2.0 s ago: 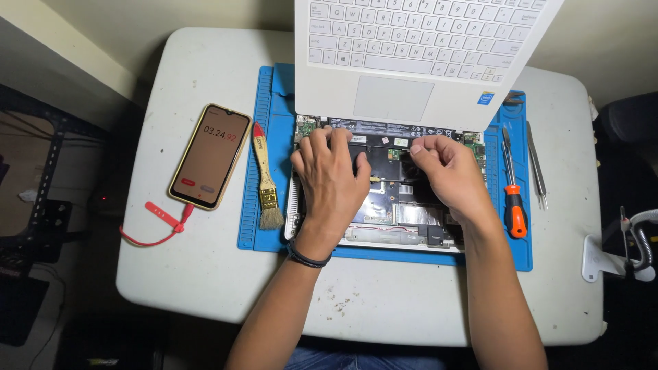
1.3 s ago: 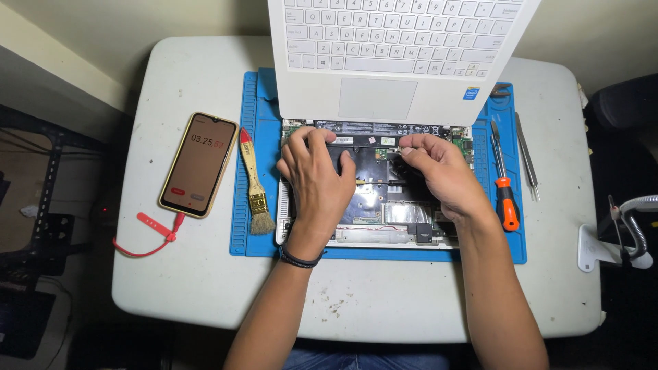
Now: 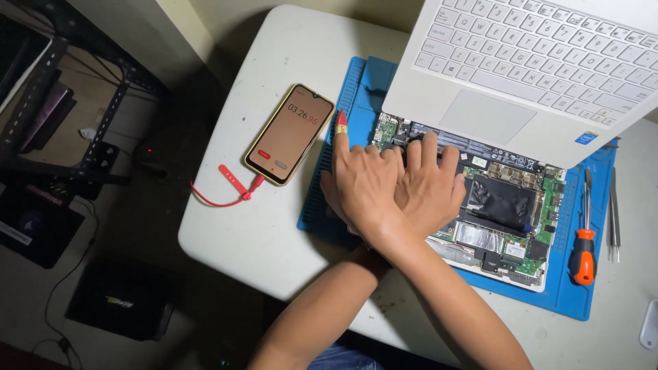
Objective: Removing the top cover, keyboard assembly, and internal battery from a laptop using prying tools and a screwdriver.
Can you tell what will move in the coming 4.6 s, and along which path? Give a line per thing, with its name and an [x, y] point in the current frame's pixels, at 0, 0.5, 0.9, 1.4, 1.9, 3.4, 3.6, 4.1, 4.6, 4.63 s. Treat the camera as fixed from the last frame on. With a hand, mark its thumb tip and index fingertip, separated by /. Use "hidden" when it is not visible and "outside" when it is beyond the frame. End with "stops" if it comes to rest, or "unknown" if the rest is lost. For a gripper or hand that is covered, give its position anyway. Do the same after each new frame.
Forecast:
wooden paintbrush with red tip: [341, 139] [494, 165] [615, 212] [637, 225] stops
left hand: [460, 175]/[448, 156] [454, 167]/[440, 153] [446, 173]/[440, 149] [426, 170]/[433, 146] [420, 175]/[428, 148] [414, 170]/[414, 124] [415, 169]/[417, 128] [408, 169]/[416, 137] [409, 160]/[411, 134] [409, 160]/[411, 134]
right hand: [325, 175]/[343, 151] [478, 189]/[492, 184] [585, 227]/[592, 227] [522, 187]/[517, 178] [498, 180]/[493, 175] [561, 184]/[587, 173] [558, 174]/[588, 167] [560, 178]/[583, 159] [559, 188]/[566, 172] [561, 188]/[567, 172]

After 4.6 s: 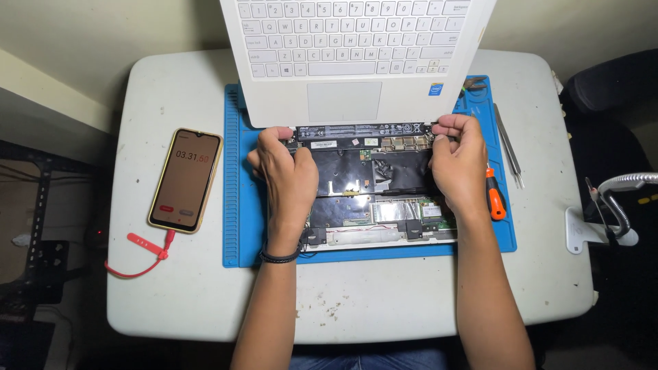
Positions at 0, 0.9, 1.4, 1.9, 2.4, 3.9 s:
long black laptop battery: [362, 136] [356, 135] [356, 136] [355, 134] [353, 132] [399, 132]
left hand: [299, 162]/[290, 137] [322, 165]/[311, 147] [334, 161]/[311, 139] [338, 152]/[310, 131] [326, 144]/[306, 132] [366, 172]/[365, 137]
right hand: [443, 139]/[444, 122] [378, 151]/[380, 146] [383, 148]/[382, 143] [383, 153]/[383, 143] [374, 145]/[370, 133] [406, 141]/[399, 132]

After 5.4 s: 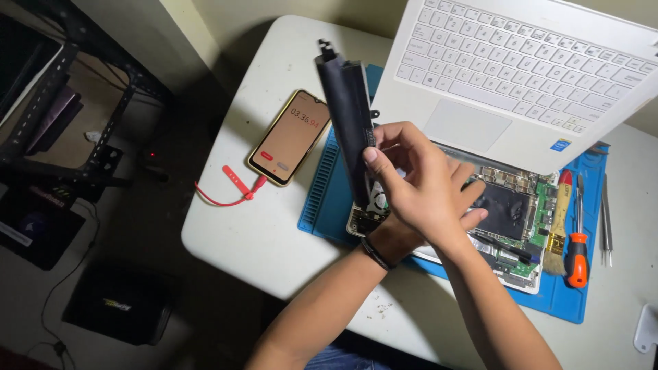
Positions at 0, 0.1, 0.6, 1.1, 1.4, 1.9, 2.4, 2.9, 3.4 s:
long black laptop battery: [350, 123] [346, 133] [338, 163] [339, 168] [340, 169] [336, 173] [341, 169] [343, 171] [351, 174]
slim black screwdriver with blue cap: [508, 249] [508, 249] [508, 249] [508, 249] [508, 249] [508, 249] [508, 249] [508, 249] [533, 216]
left hand: [482, 210]/[472, 189] [489, 211]/[472, 190] [487, 218]/[470, 191] [488, 222]/[472, 193] [486, 239]/[474, 194] [485, 238]/[480, 193] [488, 243]/[482, 192] [485, 237]/[473, 220] [464, 205]/[471, 197]
right hand: [368, 151]/[373, 148] [355, 156]/[359, 155] [347, 167]/[360, 157] [349, 176]/[352, 157] [348, 176]/[348, 156] [337, 187]/[350, 157] [320, 187]/[331, 163] [332, 190]/[332, 161] [471, 162]/[462, 154]

